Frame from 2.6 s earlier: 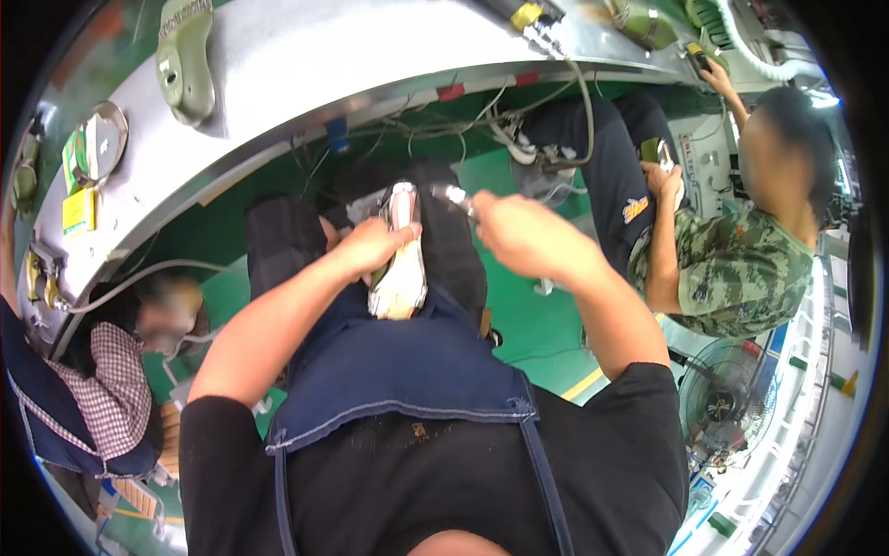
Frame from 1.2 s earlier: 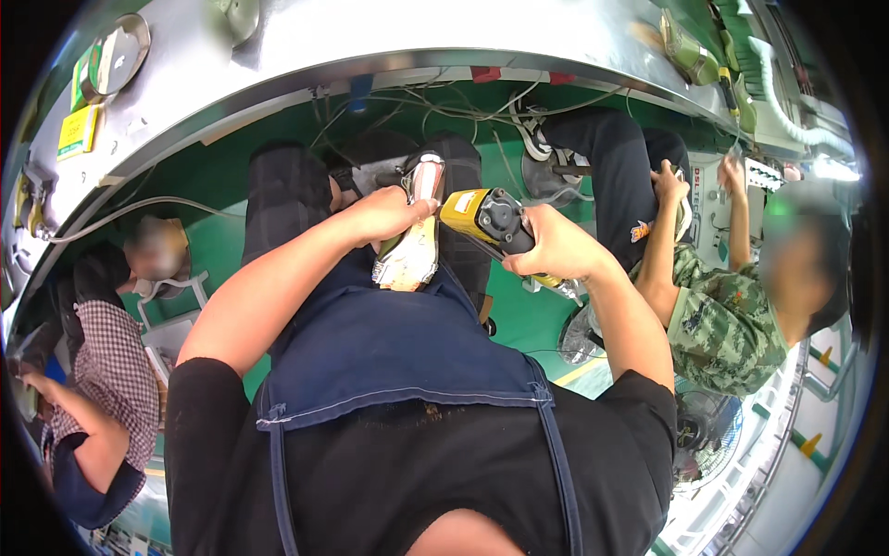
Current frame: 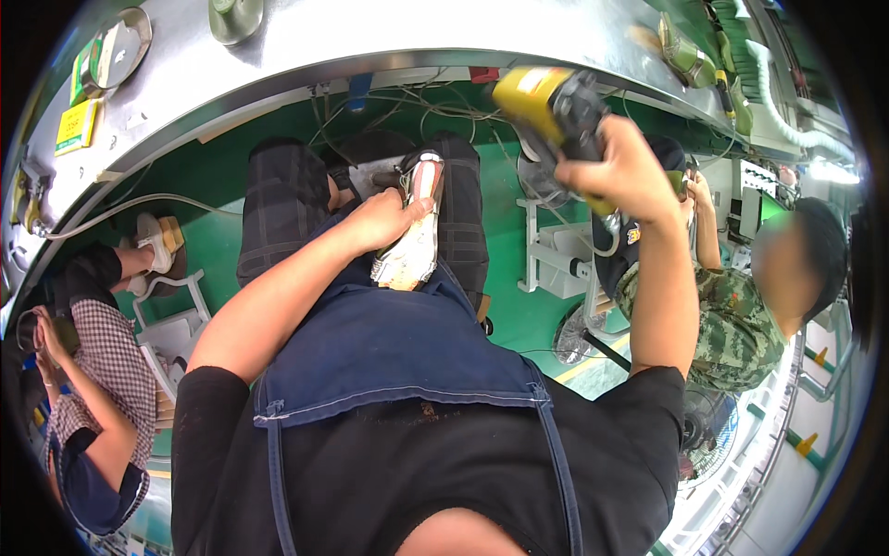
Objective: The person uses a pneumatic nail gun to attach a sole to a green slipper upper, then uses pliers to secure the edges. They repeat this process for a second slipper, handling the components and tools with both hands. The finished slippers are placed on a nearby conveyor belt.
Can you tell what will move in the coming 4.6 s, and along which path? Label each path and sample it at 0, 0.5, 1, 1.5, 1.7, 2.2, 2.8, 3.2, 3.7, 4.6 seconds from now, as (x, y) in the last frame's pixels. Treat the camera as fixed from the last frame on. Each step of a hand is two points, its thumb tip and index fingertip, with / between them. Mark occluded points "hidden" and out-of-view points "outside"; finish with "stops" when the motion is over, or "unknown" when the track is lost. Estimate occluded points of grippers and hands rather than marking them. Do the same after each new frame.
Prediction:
green shoe last with slipper and tan-striped sole: (413, 225) (419, 227) (422, 231) (425, 232) (425, 234) (423, 234) (416, 233) (415, 234) (415, 237) (411, 247)
yellow and black pneumatic nail gun: (558, 118) outside outside outside outside outside outside outside outside (453, 207)
metal lasting pliers: hidden hidden (447, 204) (432, 210) (433, 213) (435, 214) (434, 219) (435, 228) (571, 18) hidden
left hand: (430, 202)/(401, 207) (408, 193)/(404, 177) (432, 230)/(401, 180) (428, 228)/(404, 182) (428, 228)/(404, 182) (428, 231)/(404, 184) (412, 202)/(428, 210) (417, 203)/(429, 219) (419, 211)/(410, 219) (422, 215)/(400, 213)
right hand: (562, 171)/(560, 141) (529, 21)/outside (470, 226)/(468, 210) (455, 231)/(467, 227) (451, 231)/(468, 223) (455, 231)/(471, 222) (458, 239)/(471, 229) (461, 241)/(470, 228) (568, 37)/(578, 18) (479, 251)/(490, 231)

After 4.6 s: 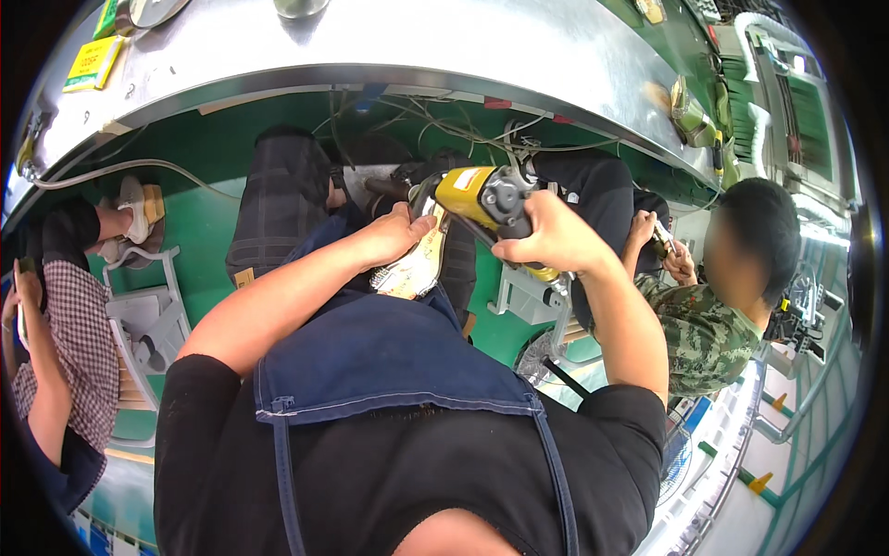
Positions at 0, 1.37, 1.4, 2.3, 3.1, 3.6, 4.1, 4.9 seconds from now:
green shoe last with slipper and tan-striped sole: (417, 246) (422, 236) (422, 235) (421, 238) (459, 253) (466, 261) (468, 277) (484, 279)
yellow and black pneumatic nail gun: (493, 206) (608, 63) (606, 49) (582, 43) stops
left hand: (434, 217)/(407, 214) (440, 253)/(419, 224) (440, 254)/(422, 227) (441, 249)/(432, 214) (451, 249)/(493, 157) (457, 246)/(519, 173) (464, 267)/(504, 183) (464, 321)/(486, 194)
right hand: (501, 249)/(508, 234) (592, 108)/(595, 84) (591, 86)/(599, 63) (528, 126)/(535, 104) (452, 327)/(491, 333) (455, 330)/(491, 334) (459, 341)/(492, 357) (507, 368)/(533, 286)

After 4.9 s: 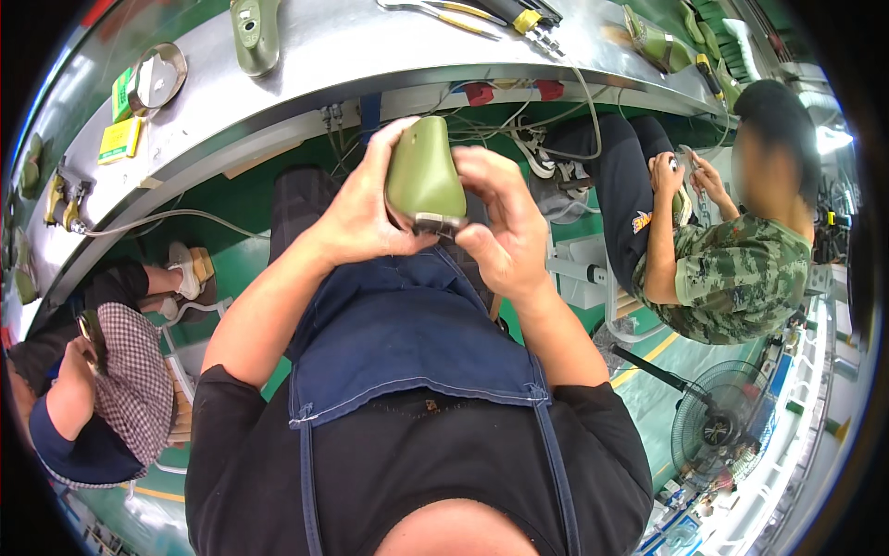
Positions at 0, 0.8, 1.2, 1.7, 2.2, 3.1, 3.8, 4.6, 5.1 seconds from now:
green shoe last with slipper and tan-striped sole: (424, 178) (424, 228) (416, 228) (397, 224) (397, 215) (364, 160) (368, 3) (353, 7) (353, 7)
green shoe last with slipper and white sole: (256, 35) (256, 35) (256, 35) (256, 35) (256, 35) (256, 35) (256, 35) (256, 35) (257, 8)
shiny brown heel piece: (161, 78) (161, 78) (161, 78) (161, 78) (161, 78) (161, 78) (138, 83) (249, 37) (274, 27)
left hand: (437, 237)/(417, 123) (442, 264)/(419, 185) (396, 212)/(396, 174) (391, 190)/(405, 159) (396, 198)/(382, 145) (380, 155)/(356, 76) (220, 40)/(167, 15) (220, 10)/outside (243, 11)/outside
right hand: (456, 238)/(462, 164) (434, 243)/(440, 149) (406, 260)/(407, 196) (377, 243)/(388, 175) (410, 189)/(392, 166) (376, 259)/(387, 124) (374, 37)/(380, 14) (276, 59)/(250, 13) (270, 68)/(278, 51)

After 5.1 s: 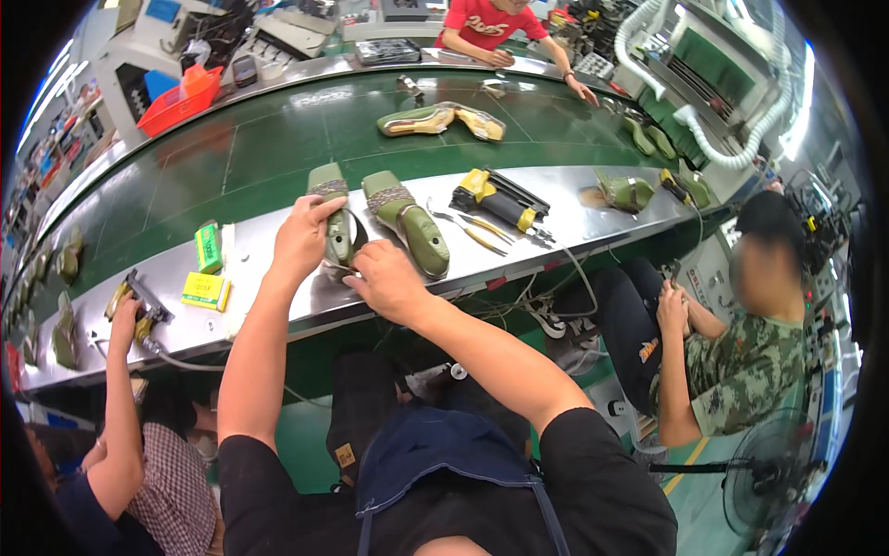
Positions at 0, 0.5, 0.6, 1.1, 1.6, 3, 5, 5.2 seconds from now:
green shoe last with slipper and white sole: (333, 215) (326, 205) (330, 207) (458, 361) (455, 404) stops
shiny brown heel piece: (350, 239) (320, 241) (326, 246) (456, 387) (458, 360) stops
left hand: (321, 216)/(342, 197) (310, 226)/(318, 200) (316, 231)/(319, 201) (435, 391)/(444, 322) (468, 381)/(469, 385) (456, 358)/(458, 345) stops
right hand: (352, 280)/(358, 266) (320, 258)/(353, 203) (331, 253)/(359, 201) (478, 350)/(453, 349) (462, 366)/(464, 370) (468, 354)/(466, 342) (468, 353)/(468, 349) (466, 358)/(468, 358)

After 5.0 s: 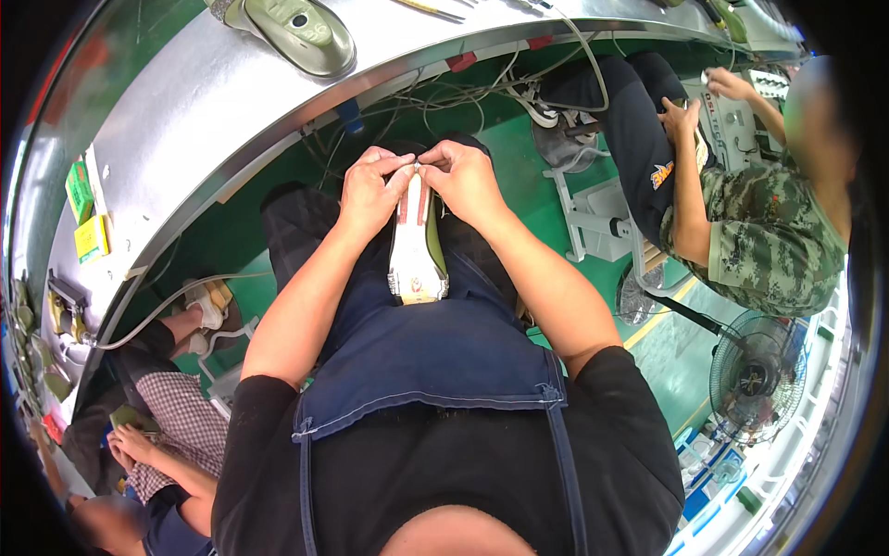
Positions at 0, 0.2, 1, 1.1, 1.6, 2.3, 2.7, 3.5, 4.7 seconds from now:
metal lasting pliers: outside outside outside outside outside (422, 40) (470, 220) (464, 229) (443, 236)
shiny brown heel piece: (417, 170) (415, 171) (400, 196) (398, 196) (399, 198) stops
left hand: (408, 171)/(408, 157) (409, 180)/(403, 159) (429, 241)/(430, 225) (428, 241)/(431, 225) (428, 244)/(424, 229) (429, 241)/(424, 227) (432, 241)/(426, 229) (433, 243)/(424, 230) (433, 245)/(433, 229)
right hand: (424, 169)/(424, 162) (422, 176)/(427, 173) (414, 225)/(415, 229) (413, 225)/(418, 232) (435, 109)/(455, 95) (458, 59)/(459, 36) (514, 234)/(511, 217) (507, 247)/(507, 237) (487, 248)/(486, 240)

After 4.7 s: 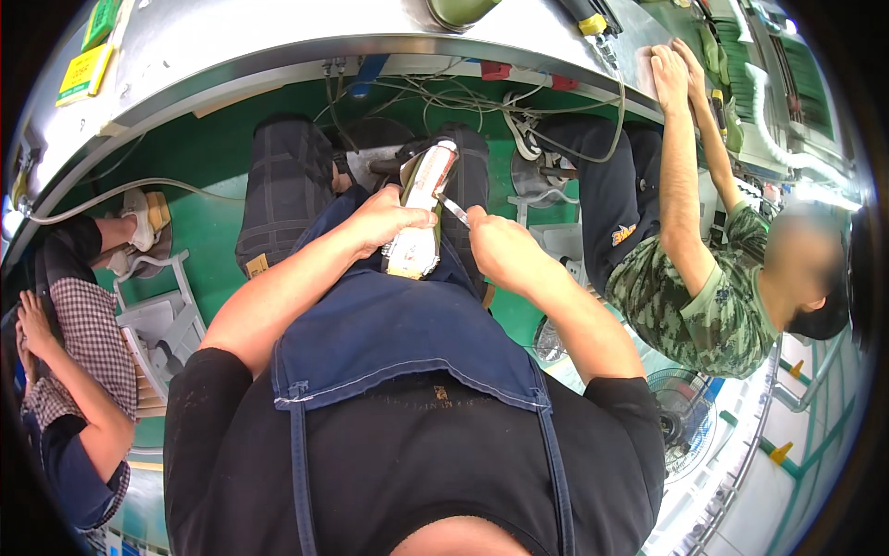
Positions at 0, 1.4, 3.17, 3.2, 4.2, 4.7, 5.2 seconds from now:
yellow and black pneumatic nail gun: (589, 17) (589, 17) (537, 178) (555, 158) (572, 9) stops
metal lasting pliers: (456, 210) (617, 76) hidden hidden (450, 194) stops
shiny brown heel piece: (415, 170) (412, 162) (416, 165) (415, 165) (435, 167) (435, 165) (442, 164)
left hand: (433, 218)/(429, 205) (427, 193)/(403, 206) (424, 190)/(406, 200) (423, 191)/(406, 195) (420, 205)/(419, 163) (419, 199)/(421, 163) (445, 127)/(468, 146)
right hand: (483, 237)/(483, 230) (604, 94)/(616, 78) (536, 217)/(533, 193) (547, 203)/(545, 179) (472, 217)/(468, 202) (461, 210)/(468, 211) (475, 221)/(472, 213)

